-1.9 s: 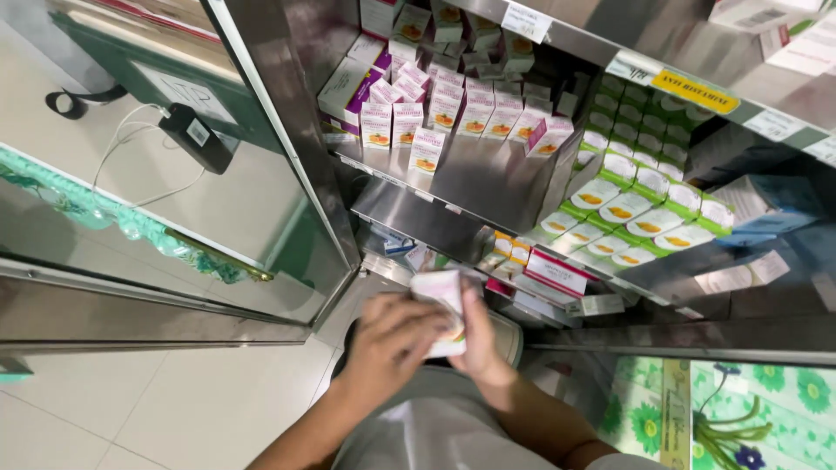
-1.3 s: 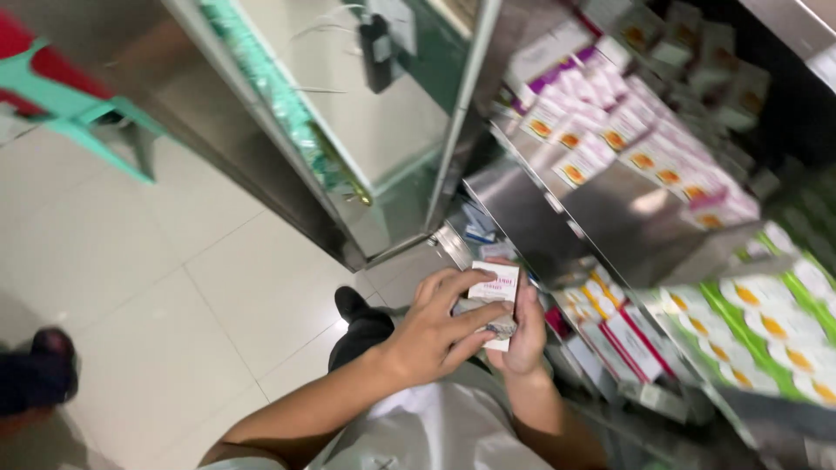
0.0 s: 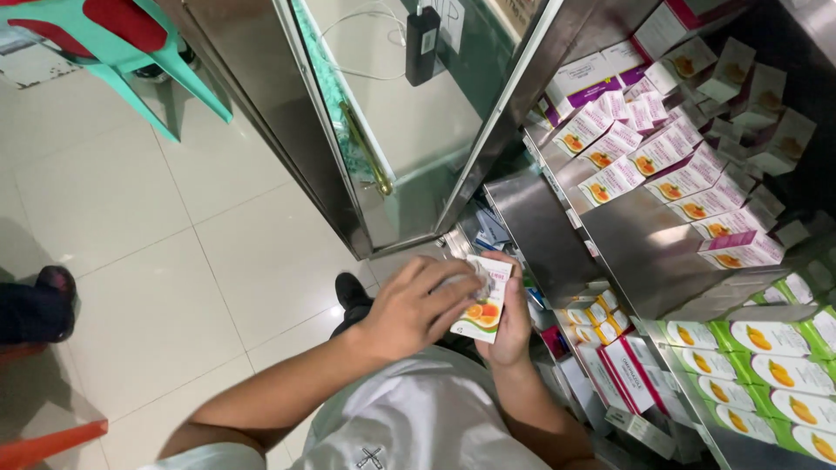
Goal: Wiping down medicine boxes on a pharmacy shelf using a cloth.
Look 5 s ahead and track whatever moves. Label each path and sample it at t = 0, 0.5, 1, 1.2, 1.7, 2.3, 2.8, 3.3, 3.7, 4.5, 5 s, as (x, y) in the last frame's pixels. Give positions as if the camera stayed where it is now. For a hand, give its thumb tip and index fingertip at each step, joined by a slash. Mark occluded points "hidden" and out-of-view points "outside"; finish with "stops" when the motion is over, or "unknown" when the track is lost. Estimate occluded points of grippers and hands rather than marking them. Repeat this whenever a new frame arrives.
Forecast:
white and pink paracetamol box: (483, 299) (471, 307) (447, 318) (452, 301) (455, 302) (500, 302) (816, 353) (681, 308) (651, 295) hidden hidden
gray wiping cloth: (468, 282) (450, 307) (437, 291) (451, 307) (446, 296) (506, 300) outside (675, 294) (660, 307) hidden hidden
left hand: (472, 298)/(480, 279) (466, 319)/(472, 305) (442, 319)/(447, 302) (452, 330)/(455, 315) (456, 314)/(462, 299) (500, 325)/(517, 309) (797, 372)/outside (665, 313)/(705, 308) (652, 316)/(675, 319) unknown
right hand: (521, 281)/(497, 253) (496, 287)/(472, 260) (466, 284)/(423, 266) (478, 269)/(437, 254) (490, 274)/(447, 255) (534, 284)/(503, 258) outside (750, 323)/(732, 277) (721, 317)/(683, 262) unknown

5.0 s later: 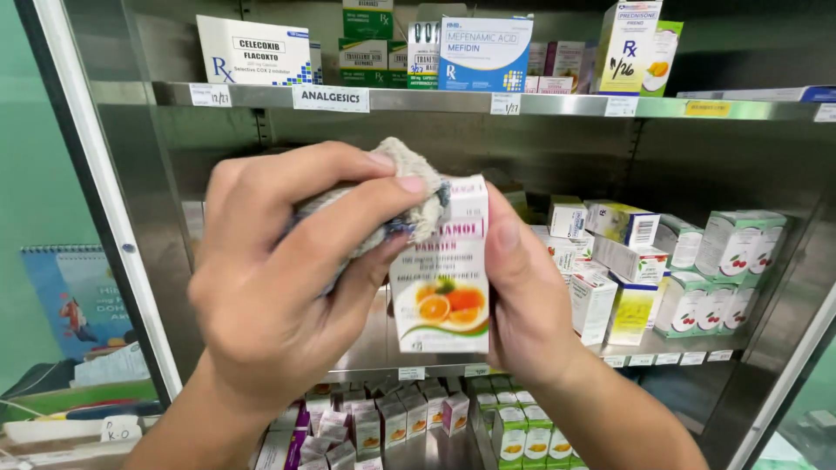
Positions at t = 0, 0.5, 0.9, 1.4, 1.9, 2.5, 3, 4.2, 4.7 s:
white and pink paracetamol box: (441, 268) (480, 289) (445, 306) (412, 358) (446, 443) outside outside outside outside
gray wiping cloth: (389, 196) (427, 310) (427, 333) (350, 360) (426, 446) outside outside outside outside
left hand: (410, 224)/(410, 189) (460, 319)/(462, 309) (445, 367)/(463, 338) (374, 383)/(372, 361) (440, 458)/(444, 440) outside outside outside outside
right hand: (499, 231)/(441, 183) (569, 260)/(460, 205) (514, 278)/(419, 238) (455, 337)/(393, 298) (481, 428)/(433, 392) outside outside outside outside

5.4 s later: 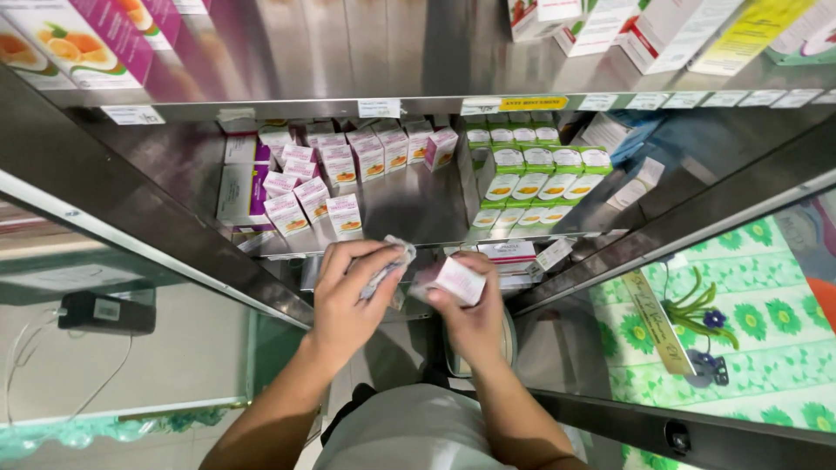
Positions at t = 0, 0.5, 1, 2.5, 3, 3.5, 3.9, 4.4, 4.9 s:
white and pink paracetamol box: (453, 282) (418, 332) (423, 326) (288, 365) (219, 446) outside outside outside outside
gray wiping cloth: (389, 261) (402, 295) (405, 296) (271, 416) outside outside outside outside outside
left hand: (399, 266)/(402, 249) (409, 308)/(412, 294) (409, 306)/(416, 290) (280, 424)/(278, 407) outside outside outside outside outside
right hand: (423, 292)/(453, 266) (421, 288)/(395, 268) (434, 303)/(401, 265) (285, 323)/(235, 343) (193, 408)/(153, 455) outside outside outside outside

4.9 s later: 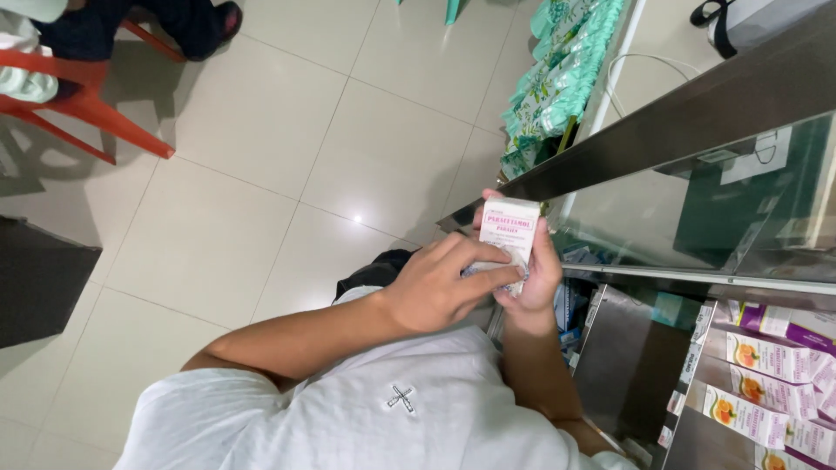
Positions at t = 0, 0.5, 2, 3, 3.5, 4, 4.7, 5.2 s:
white and pink paracetamol box: (507, 243) (500, 245) (741, 469) outside outside outside outside outside
gray wiping cloth: (499, 273) (494, 258) outside outside outside outside outside outside
left hand: (498, 284)/(519, 273) (498, 270)/(518, 258) outside outside outside outside outside outside
right hand: (547, 221)/(494, 193) (540, 222)/(488, 195) (680, 457)/(770, 447) unknown

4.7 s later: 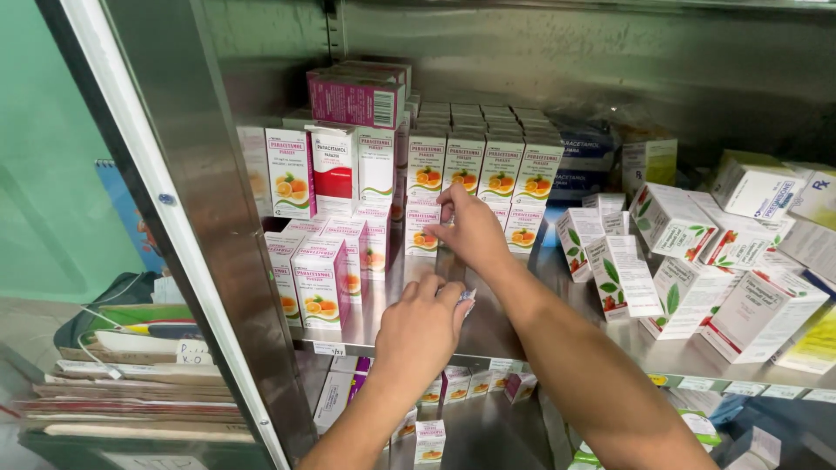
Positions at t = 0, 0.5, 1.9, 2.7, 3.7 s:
gray wiping cloth: (465, 296) (457, 285) (443, 397) (444, 370) (460, 429)
white and pink paracetamol box: (430, 443) (430, 443) (455, 373) (460, 355) (472, 382)
bunch of white and pink paracetamol boxes: (456, 384) (456, 384) (456, 384) (459, 333) (479, 360)
left hand: (466, 304)/(457, 293) (459, 292)/(453, 281) (454, 400)/(437, 382) (464, 365)/(414, 343) (482, 393)/(426, 370)
right hand: (433, 235)/(443, 206) (432, 226)/(440, 197) (460, 391)/(466, 350) (459, 372)/(476, 339) (467, 399)/(489, 362)

